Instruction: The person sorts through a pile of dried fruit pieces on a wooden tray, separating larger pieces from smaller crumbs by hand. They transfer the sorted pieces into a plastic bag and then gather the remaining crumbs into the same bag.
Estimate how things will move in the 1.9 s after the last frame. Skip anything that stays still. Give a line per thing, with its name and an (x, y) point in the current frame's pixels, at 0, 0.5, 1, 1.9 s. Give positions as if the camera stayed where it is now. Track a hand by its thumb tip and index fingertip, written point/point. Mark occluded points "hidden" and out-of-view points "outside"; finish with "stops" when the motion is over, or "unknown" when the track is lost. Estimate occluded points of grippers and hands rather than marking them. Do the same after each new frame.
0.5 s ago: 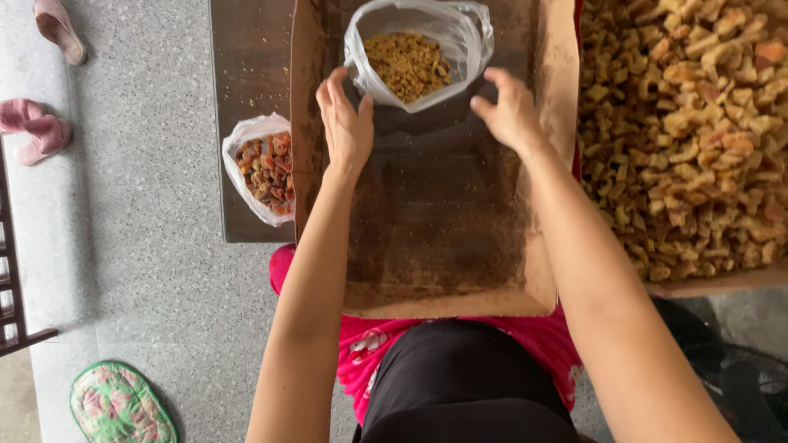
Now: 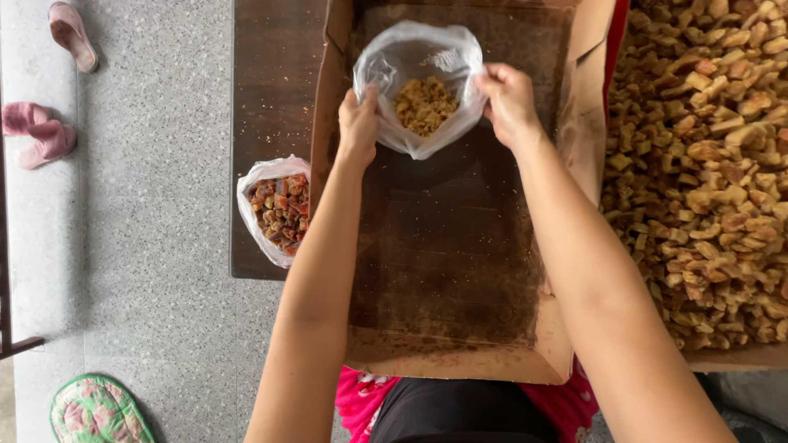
clear plastic bag of yellow crumbs: (421, 94) (217, 57) (272, 91) (272, 91)
plastic bag of reddish-brown dried fruit pieces: (277, 210) (277, 210) (277, 210) (290, 185)
left hand: (370, 89)/(374, 89) (168, 62)/(175, 55) (248, 190)/(194, 179) (272, 185)/(254, 175)

